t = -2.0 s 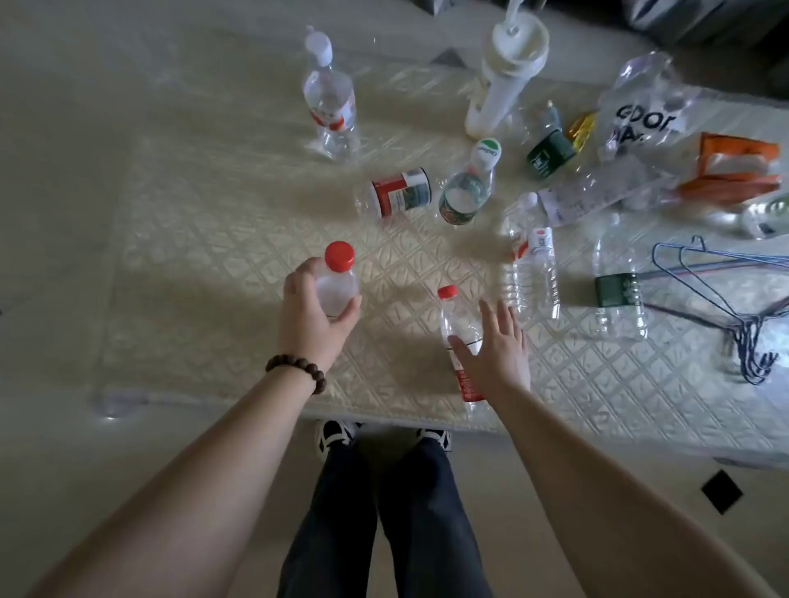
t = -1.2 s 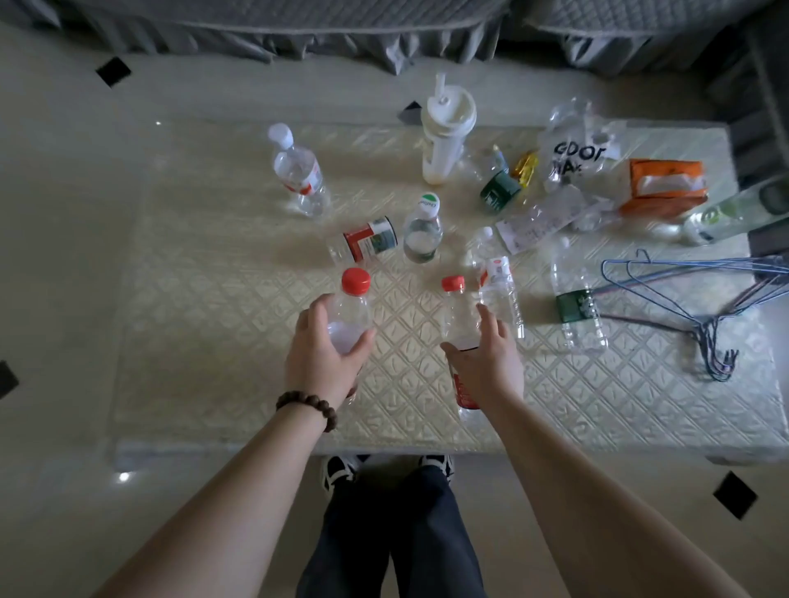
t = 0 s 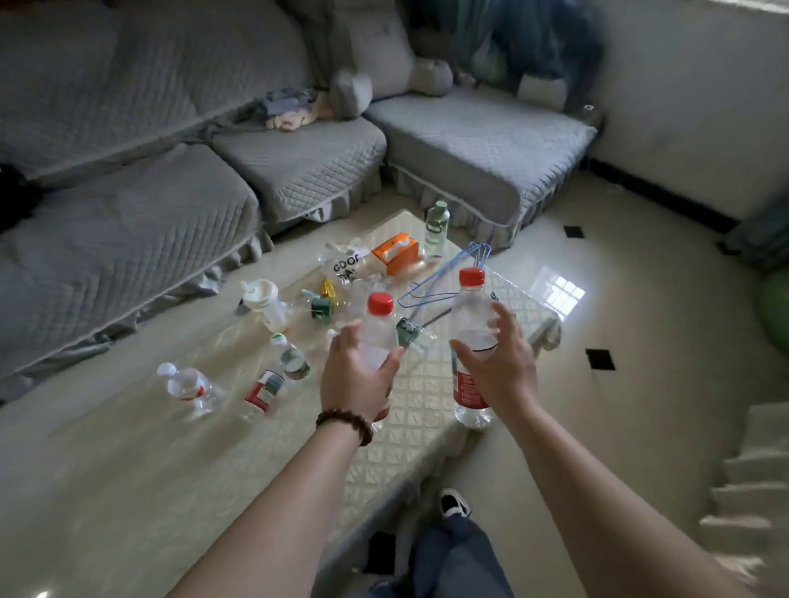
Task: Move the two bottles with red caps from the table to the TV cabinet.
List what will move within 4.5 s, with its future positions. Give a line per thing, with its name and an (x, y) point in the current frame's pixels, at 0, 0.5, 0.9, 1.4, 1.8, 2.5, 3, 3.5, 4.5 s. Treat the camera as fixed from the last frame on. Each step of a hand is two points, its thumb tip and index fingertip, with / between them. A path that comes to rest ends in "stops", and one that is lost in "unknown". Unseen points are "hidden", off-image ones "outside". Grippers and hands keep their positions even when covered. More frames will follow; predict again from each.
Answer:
small red-capped bottle: (377, 351) (626, 407) outside outside outside outside outside outside hidden
small red-capped bottle: (472, 346) (775, 493) outside outside outside outside outside outside outside
left hand: (398, 348)/(363, 324) (662, 421)/(622, 367) outside outside outside outside outside outside outside
right hand: (454, 339)/(492, 300) (743, 471)/outside outside outside outside outside outside outside outside

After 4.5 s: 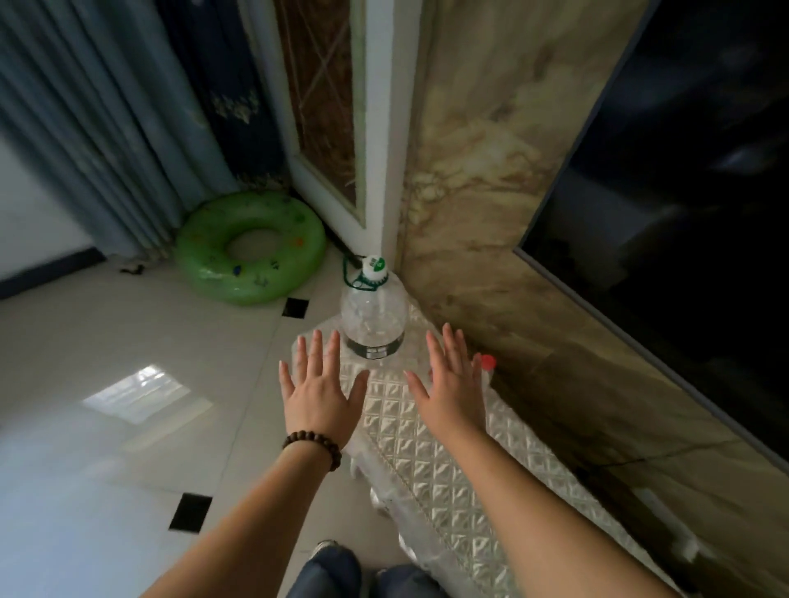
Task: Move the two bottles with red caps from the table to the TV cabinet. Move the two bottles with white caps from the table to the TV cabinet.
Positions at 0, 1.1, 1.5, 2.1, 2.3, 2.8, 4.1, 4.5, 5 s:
left hand: (365, 366)/(331, 328) outside unknown
right hand: (407, 366)/(430, 328) outside unknown

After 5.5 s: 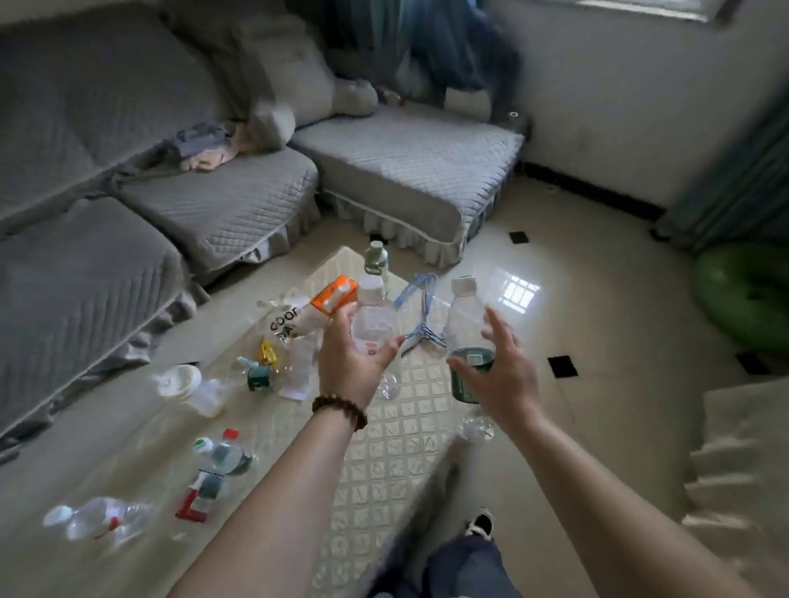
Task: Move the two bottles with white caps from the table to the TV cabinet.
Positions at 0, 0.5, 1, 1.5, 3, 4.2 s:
clear ribbed bottle with white cap: (376, 333) (708, 388) outside outside outside outside
white-capped bottle with green label: (471, 360) outside outside outside outside outside
left hand: (403, 336)/(361, 307) (737, 411)/(689, 348) outside outside outside outside
right hand: (448, 358)/(488, 303) (780, 469)/outside outside outside outside outside

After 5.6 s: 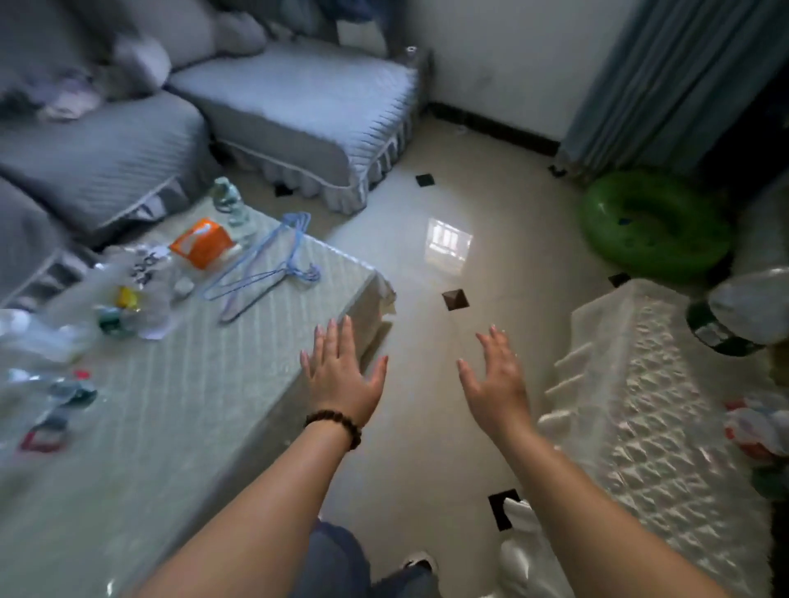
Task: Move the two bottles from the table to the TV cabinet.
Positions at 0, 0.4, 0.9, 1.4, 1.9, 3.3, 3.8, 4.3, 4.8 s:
red-capped bottle with red and white label: (49, 430) (49, 430) (49, 430) (49, 430) (49, 430) outside outside (28, 383) (334, 412)
short bottle with green-and-white cap: (62, 388) (62, 388) (62, 388) (62, 388) (62, 384) (35, 303) (6, 339) (153, 376) (428, 476)
left hand: (381, 352)/(342, 313) (124, 427)/(59, 412) outside outside (28, 432)/outside outside outside (57, 400)/(24, 364) (346, 443)/(332, 387)
right hand: (461, 361)/(478, 332) (227, 380)/(240, 345) outside/(12, 400) (12, 411)/(33, 367) (41, 398)/(50, 369) (8, 319)/(27, 286) outside/(1, 313) (105, 391)/(161, 348) (394, 483)/(455, 467)

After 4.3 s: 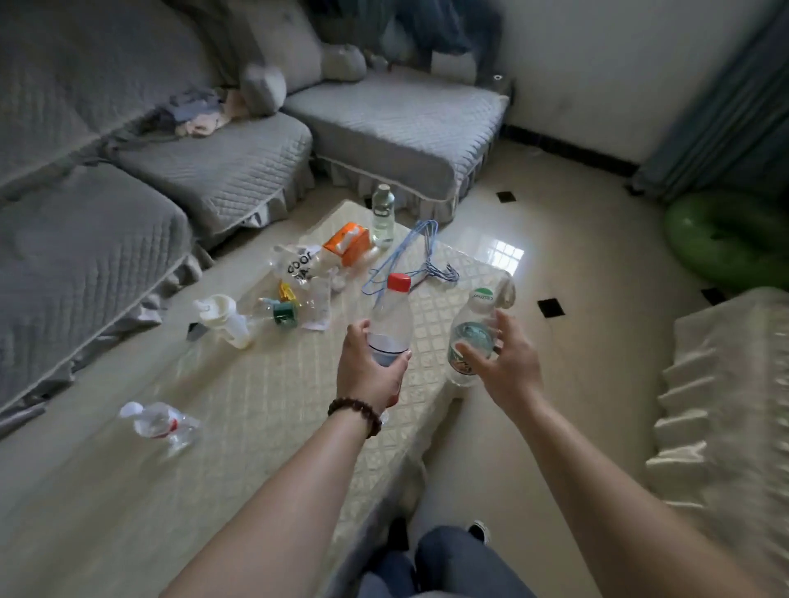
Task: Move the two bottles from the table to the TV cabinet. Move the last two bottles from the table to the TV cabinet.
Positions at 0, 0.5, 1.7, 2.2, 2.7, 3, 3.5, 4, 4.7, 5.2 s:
red-capped bottle with red and white label: (388, 337) (658, 368) outside outside outside outside stops
short bottle with green-and-white cap: (471, 338) (772, 423) outside outside outside outside outside stops
left hand: (412, 352)/(373, 322) (680, 394)/(642, 349) outside outside outside outside outside outside outside outside
right hand: (456, 345)/(487, 312) (751, 424)/outside outside outside outside outside outside outside outside outside

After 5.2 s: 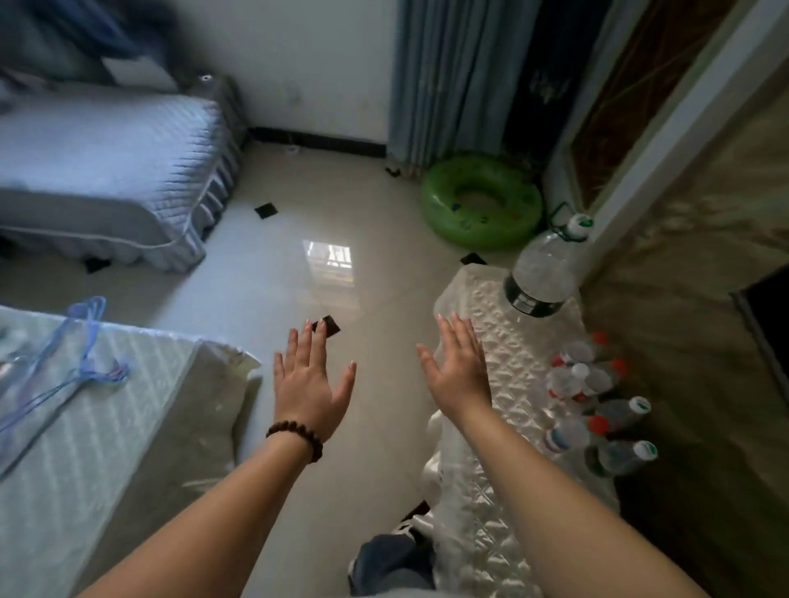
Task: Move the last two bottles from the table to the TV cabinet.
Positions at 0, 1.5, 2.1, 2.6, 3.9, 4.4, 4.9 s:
left hand: (352, 361)/(320, 321) outside outside outside outside outside outside
right hand: (422, 342)/(441, 310) outside outside outside outside outside outside

